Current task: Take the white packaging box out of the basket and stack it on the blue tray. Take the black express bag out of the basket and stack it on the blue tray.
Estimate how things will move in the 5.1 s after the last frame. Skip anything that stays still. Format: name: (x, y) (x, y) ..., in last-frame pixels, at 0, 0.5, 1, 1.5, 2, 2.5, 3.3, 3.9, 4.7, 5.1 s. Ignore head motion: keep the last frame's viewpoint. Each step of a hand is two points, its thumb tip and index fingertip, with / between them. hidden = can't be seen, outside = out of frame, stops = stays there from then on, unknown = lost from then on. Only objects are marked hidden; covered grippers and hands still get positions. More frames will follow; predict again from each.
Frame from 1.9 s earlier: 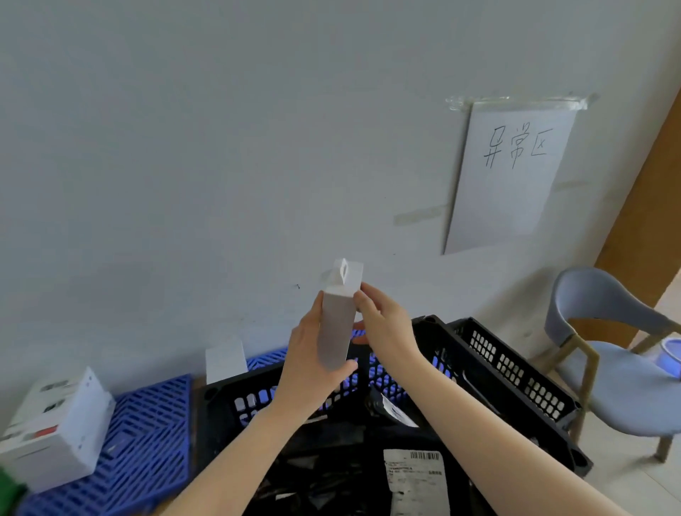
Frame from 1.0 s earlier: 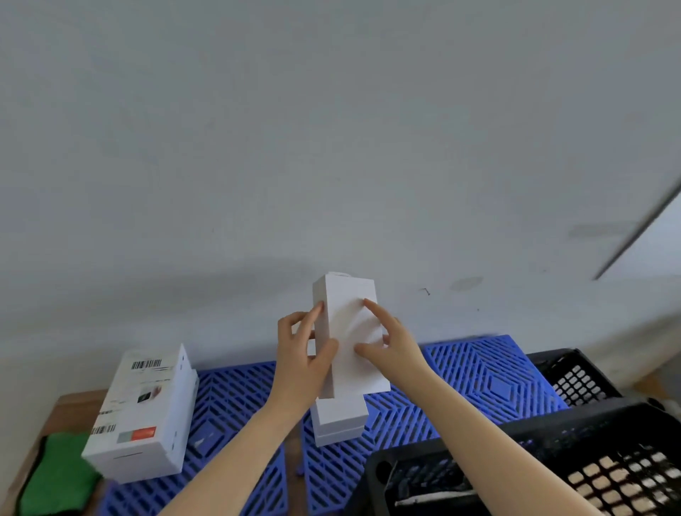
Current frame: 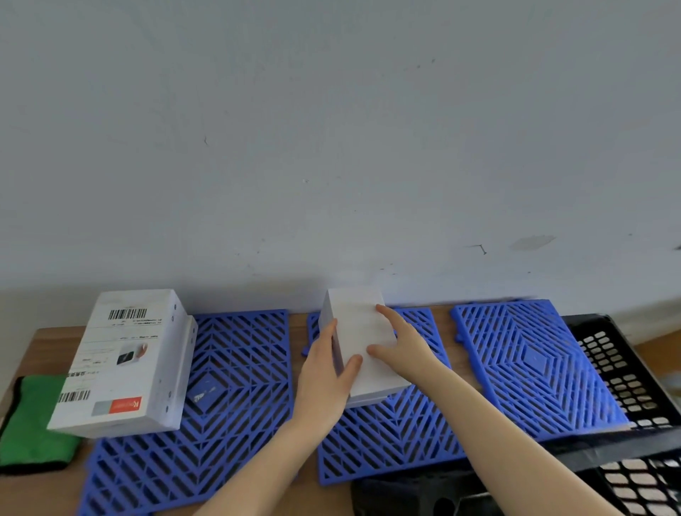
large black plastic basket: (543, 479) (543, 479) (543, 479) (543, 479) (543, 479) (543, 479) outside outside outside outside
left hand: (360, 352)/(332, 314) (351, 345)/(332, 310) (408, 392)/(399, 351) outside outside outside outside outside outside outside
right hand: (370, 345)/(378, 302) (372, 330)/(386, 291) (479, 354)/(481, 315) outside outside outside outside/(674, 511) (663, 431)/(654, 453) (571, 459)/(544, 477) (526, 466)/(494, 484)

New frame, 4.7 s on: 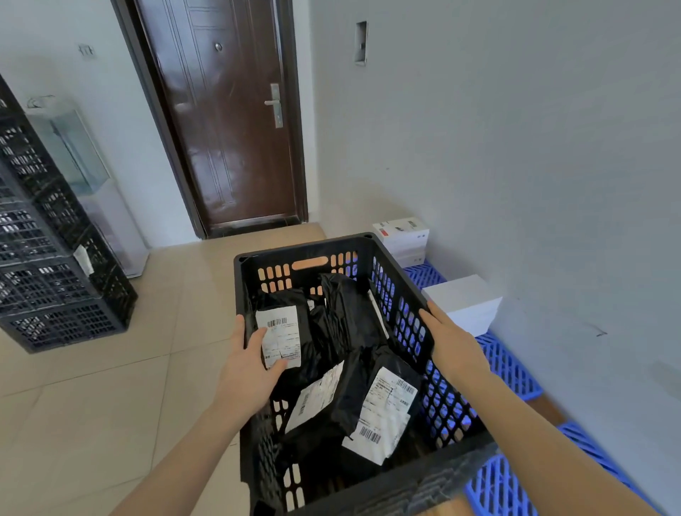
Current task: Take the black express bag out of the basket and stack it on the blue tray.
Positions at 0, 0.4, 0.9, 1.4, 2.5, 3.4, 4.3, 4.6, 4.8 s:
large black plastic basket: (351, 378) (340, 358) (336, 358) (329, 331) stops
black express bag with white label: (322, 399) (322, 399) (322, 399) (322, 399) (364, 344) (663, 392) (584, 469) (570, 484) (574, 480)
left hand: (285, 354)/(263, 322) (282, 328)/(263, 301) (282, 335)/(265, 305) (294, 320)/(297, 299) (354, 302)/(356, 296) (629, 427)/(621, 356) (558, 472)/(603, 438) (529, 475)/(585, 461) (535, 469)/(585, 452)
right hand: (444, 345)/(423, 306) (427, 326)/(410, 287) (430, 329)/(411, 294) (386, 310)/(385, 299) (378, 321)/(418, 283) outside (583, 500)/(640, 495) (562, 515)/(615, 513) (564, 509)/(620, 513)

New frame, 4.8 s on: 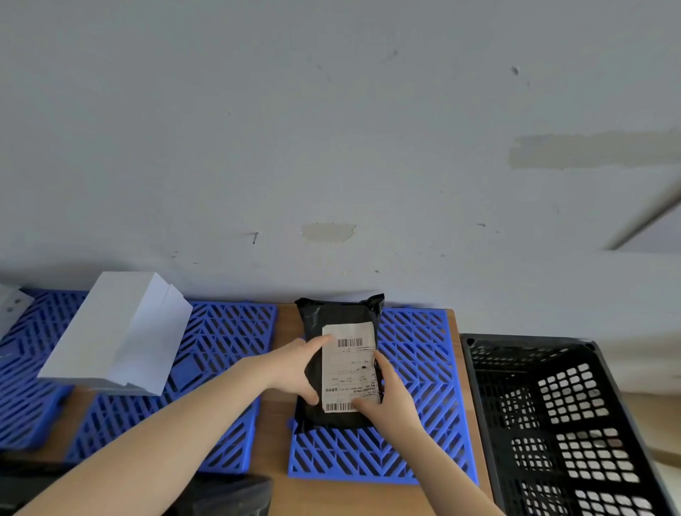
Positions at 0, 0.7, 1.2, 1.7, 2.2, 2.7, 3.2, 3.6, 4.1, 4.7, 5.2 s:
black express bag with white label: (343, 364) (329, 431) stops
black express bag with wide white label: outside outside outside outside outside outside hidden outside (313, 317) (347, 343) (342, 344)
left hand: (320, 398)/(331, 331) outside outside outside outside outside unknown
right hand: (356, 399)/(375, 350) (273, 467)/(265, 430) outside outside outside outside unknown

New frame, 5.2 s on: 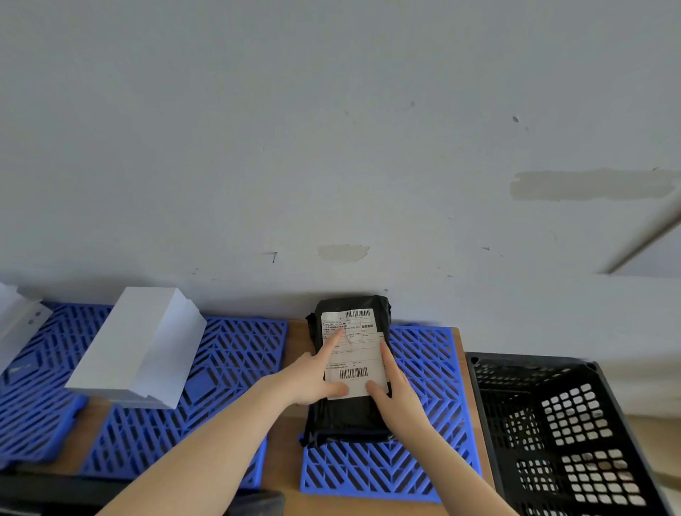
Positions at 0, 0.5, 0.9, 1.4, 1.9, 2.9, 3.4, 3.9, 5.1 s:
black express bag with wide white label: (352, 360) (342, 357) (345, 372) (332, 421) stops
black express bag with torn label: outside outside outside outside outside outside outside (86, 436) (337, 338)
left hand: (351, 389)/(343, 324) (335, 384)/(331, 323) (289, 338)/(281, 301) outside outside outside outside outside (320, 394)/(316, 320)
right hand: (369, 380)/(384, 340) (355, 378)/(372, 338) (361, 377)/(379, 333) outside outside outside outside outside (358, 375)/(372, 325)

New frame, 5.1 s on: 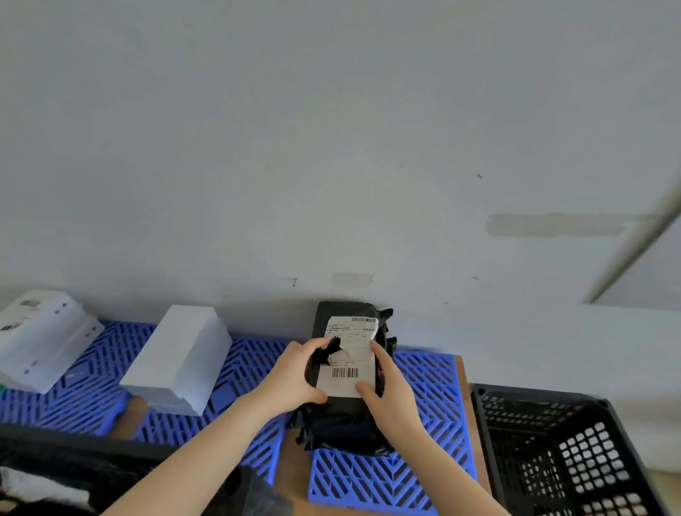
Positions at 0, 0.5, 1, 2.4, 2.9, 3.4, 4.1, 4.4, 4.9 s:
black express bag with torn label: (348, 360) (354, 363) (352, 345) hidden (357, 325) stops
black express bag with split label: hidden hidden hidden outside outside outside (315, 375) (338, 360) (350, 366)
left hand: (329, 398)/(328, 335) (331, 399)/(333, 339) (263, 376)/(265, 342) outside outside outside (276, 439)/(253, 358) (314, 375)/(308, 316) (334, 357)/(325, 318)
right hand: (362, 382)/(374, 340) (361, 379)/(374, 341) (366, 390)/(381, 349) outside outside outside (347, 413)/(369, 343) (366, 371)/(385, 325) (370, 353)/(382, 328)

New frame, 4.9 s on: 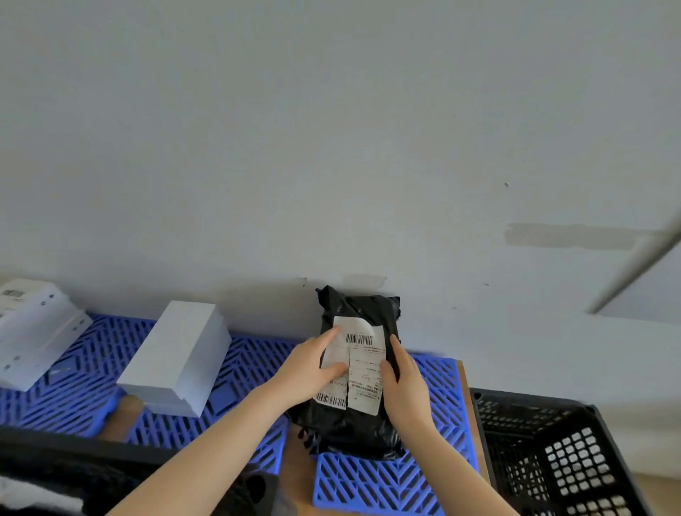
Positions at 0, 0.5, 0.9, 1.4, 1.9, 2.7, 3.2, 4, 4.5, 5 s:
black express bag with split label: (353, 370) (352, 354) (358, 348) stops
black express bag with long white label: outside outside outside outside outside outside (126, 494) (365, 367) (356, 343) (356, 338)
left hand: (347, 362)/(337, 322) (289, 345)/(285, 309) outside outside outside outside outside (357, 430)/(354, 374) (344, 367)/(337, 318) (337, 356)/(329, 319)
right hand: (384, 358)/(394, 333) (388, 356)/(396, 326) (224, 463)/(219, 409) outside outside outside outside/(114, 498) (413, 404)/(436, 345) (384, 350)/(395, 320) (377, 343)/(391, 312)

